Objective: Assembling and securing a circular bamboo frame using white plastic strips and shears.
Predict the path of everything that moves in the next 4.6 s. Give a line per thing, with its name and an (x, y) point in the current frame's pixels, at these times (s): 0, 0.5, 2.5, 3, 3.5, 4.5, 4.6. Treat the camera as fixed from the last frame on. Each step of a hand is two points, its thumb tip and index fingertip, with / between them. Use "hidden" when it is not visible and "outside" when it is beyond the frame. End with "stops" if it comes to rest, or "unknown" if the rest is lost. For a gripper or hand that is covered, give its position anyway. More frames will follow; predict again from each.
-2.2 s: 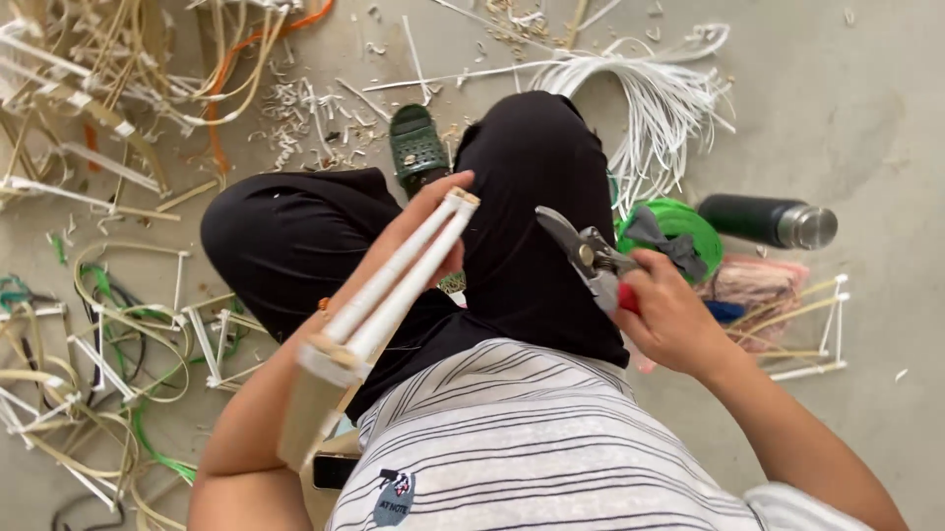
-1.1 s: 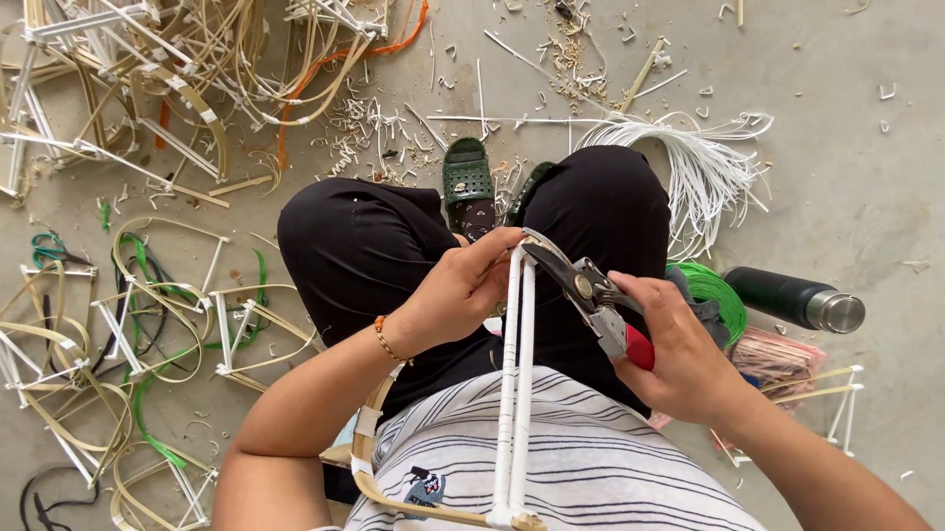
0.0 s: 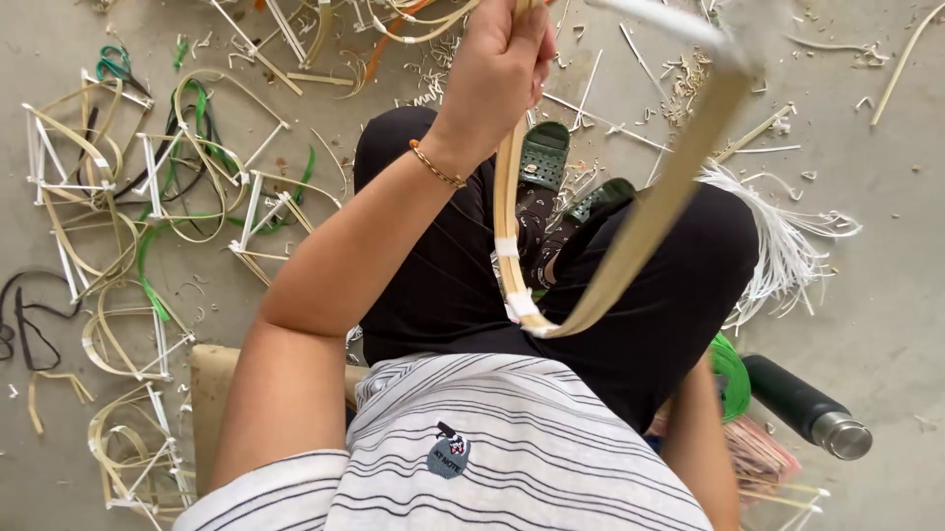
large U-shaped bamboo frame with white crossbars: (613, 177) (780, 274) hidden hidden hidden hidden hidden
small U-shaped bamboo frame with white crossbars: hidden hidden (278, 228) (473, 81) (582, 182) (549, 278) (556, 275)
left hand: (546, 19)/(555, 32) (616, 239)/(657, 159) (303, 255)/(270, 230) (455, 89)/(469, 74) (536, 178)/(548, 176) (453, 361)/(455, 360) (472, 350)/(477, 345)
right hand: (712, 290)/(740, 272) (729, 252)/(754, 210) unknown

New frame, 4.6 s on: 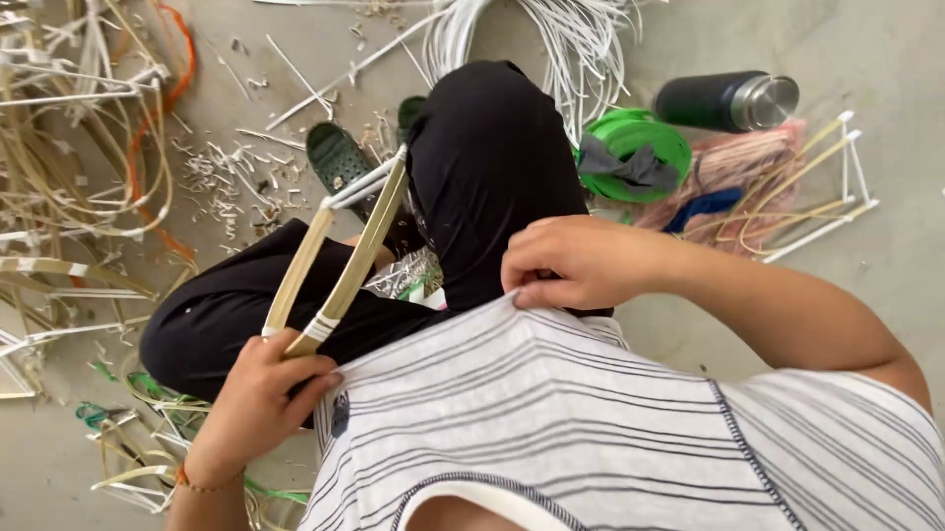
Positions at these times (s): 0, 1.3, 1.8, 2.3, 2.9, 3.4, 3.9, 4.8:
small U-shaped bamboo frame with white crossbars: (340, 258) hidden (185, 250) (279, 248) (291, 233) (224, 248) (218, 249) (257, 213)
green-handled scissors: hidden hidden (718, 32) (521, 224) (422, 245) (386, 298) (386, 291) hidden
right hand: (520, 302)/(523, 292) (538, 59)/(546, 52) (654, 3)/(651, 11) (518, 249)/(519, 228) (427, 264)/(420, 240) (373, 298)/(401, 307) (382, 263)/(401, 318) (518, 57)/(510, 22)

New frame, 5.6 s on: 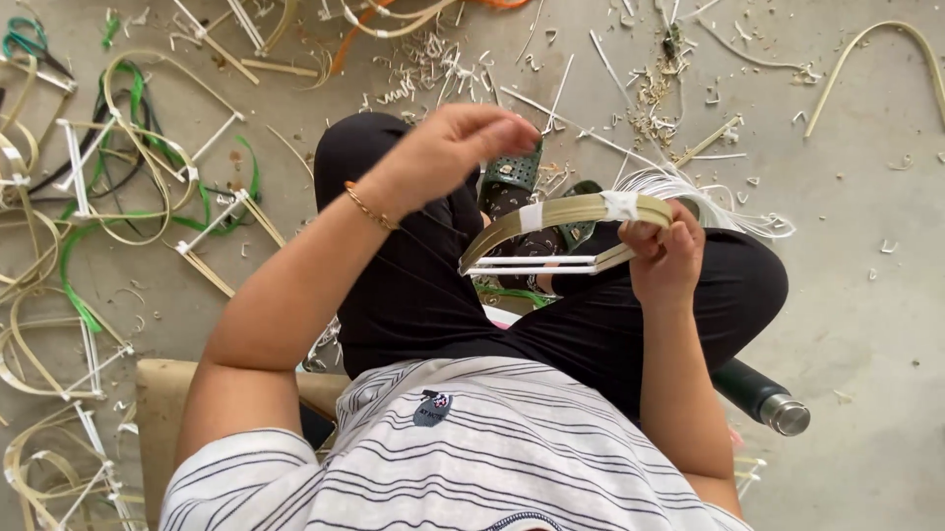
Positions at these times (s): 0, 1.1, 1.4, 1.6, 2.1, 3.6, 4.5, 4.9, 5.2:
small U-shaped bamboo frame with white crossbars: (561, 229) (546, 239) (536, 242) (539, 254) (523, 259) (531, 239) (541, 252) (562, 279) (498, 261)
left hand: (510, 132)/(532, 130) (504, 213)/(496, 237) (506, 216)/(497, 242) (513, 240)/(500, 261) (516, 271)/(498, 289) (512, 219)/(497, 241) (482, 215)/(464, 233) (505, 254)/(486, 263) (521, 211)/(523, 206)
right hand: (686, 229)/(653, 235) (616, 246)/(601, 241) (602, 251)/(593, 249) (573, 264)/(572, 260) (548, 266)/(556, 269) (558, 231)/(565, 242) (385, 406)/(383, 367) unknown

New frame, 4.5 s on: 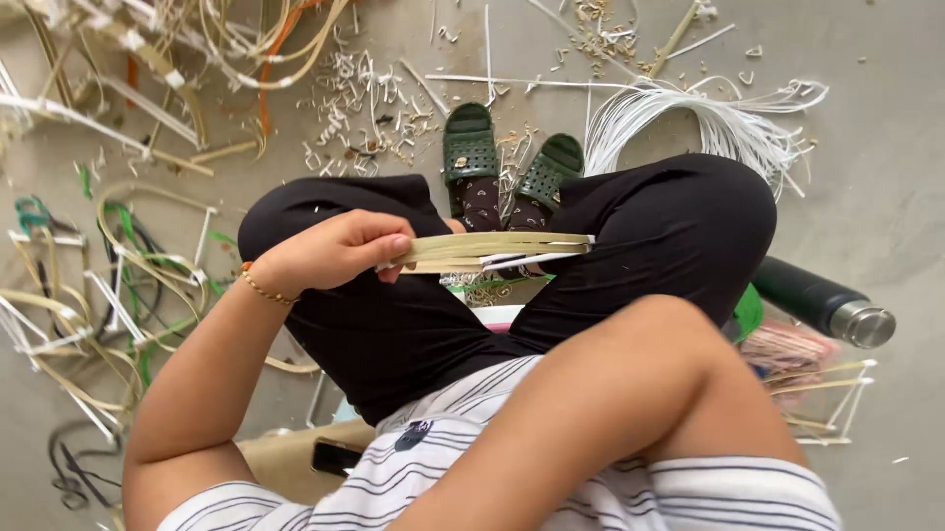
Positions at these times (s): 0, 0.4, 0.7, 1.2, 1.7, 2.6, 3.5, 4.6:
small U-shaped bamboo frame with white crossbars: (487, 251) (515, 272) (441, 282) stops
green-handled scissors: hidden hidden (672, 239) (672, 239) (672, 239) (672, 239) (673, 247) (737, 372)
white plastic strip: (576, 32) (576, 32) (576, 32) (574, 64) (543, 199) (120, 148) (534, 186) (616, 176)
left hand: (407, 243)/(402, 265) (438, 277)/(429, 289) (439, 227)/(445, 216) (424, 197)/(423, 171) (455, 210)/(454, 208) (144, 199)/(166, 208) (601, 249)/(604, 245) (687, 252)/(695, 246)

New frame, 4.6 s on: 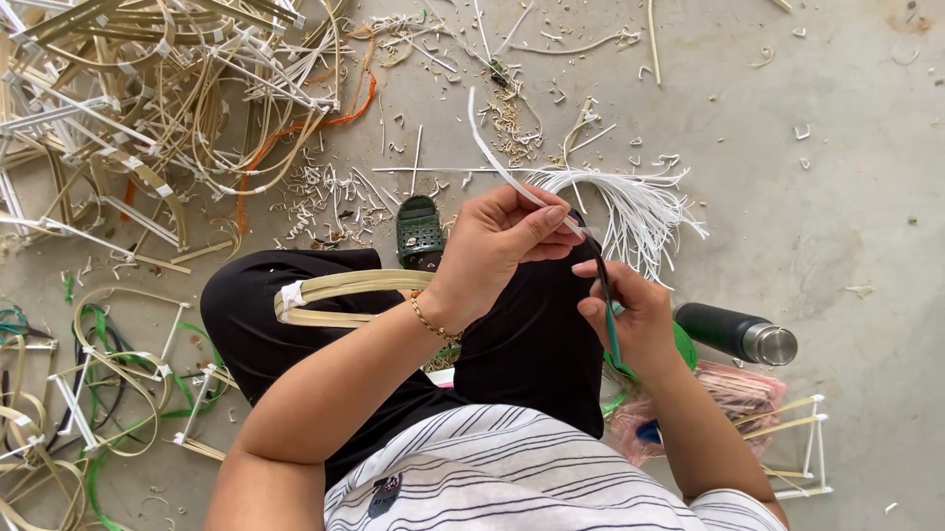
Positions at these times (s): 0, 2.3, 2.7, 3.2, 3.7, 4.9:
small U-shaped bamboo frame with white crossbars: (351, 295) (351, 295) (417, 272) (440, 285) (440, 278) (443, 286)
white plastic strip: (505, 174) (815, 224) (765, 364) (680, 303) (680, 303) (540, 255)
left hand: (552, 209)/(562, 208) (335, 209)/(364, 217) (369, 267)/(376, 275) (392, 292)/(396, 315) (399, 288)/(404, 306) (416, 271)/(418, 289)
right hand: (578, 294)/(585, 265) (842, 223)/(810, 229) (757, 439)/(740, 466) (471, 276)/(477, 275) (479, 259)/(486, 256) (465, 316)/(466, 304)

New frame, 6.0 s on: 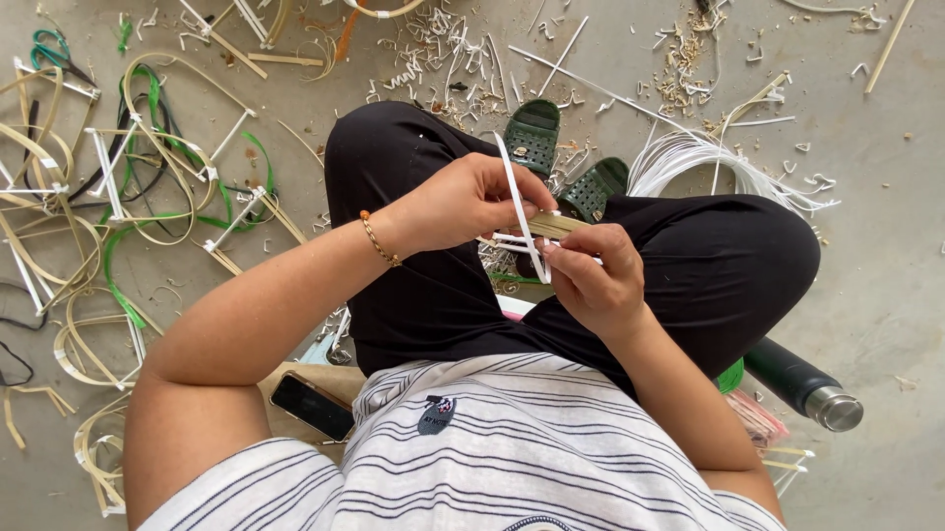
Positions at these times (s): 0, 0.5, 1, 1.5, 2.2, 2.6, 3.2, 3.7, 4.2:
small U-shaped bamboo frame with white crossbars: (549, 233) (551, 235) (581, 239) (557, 227) (551, 218) (545, 220) (579, 226) (558, 223) (546, 224)
white plastic strip: (521, 209) (613, 156) (546, 135) (554, 162) (515, 295) (531, 287) (518, 199) (559, 142) (628, 287)
left hand: (533, 212)/(546, 214) (534, 225)/(554, 219) (554, 238)/(559, 215) (537, 216)/(518, 231) (549, 192)/(538, 212) (542, 208)/(536, 203) (540, 238)/(560, 206) (538, 227)/(550, 203) (540, 239)/(549, 215)
right hand: (545, 248)/(547, 253) (564, 211)/(584, 211) (543, 209)/(544, 218) (557, 217)/(558, 237) (531, 269)/(536, 254) (555, 227)/(559, 223) (554, 175)/(566, 192) (563, 250)/(560, 241) (576, 234)/(582, 225)

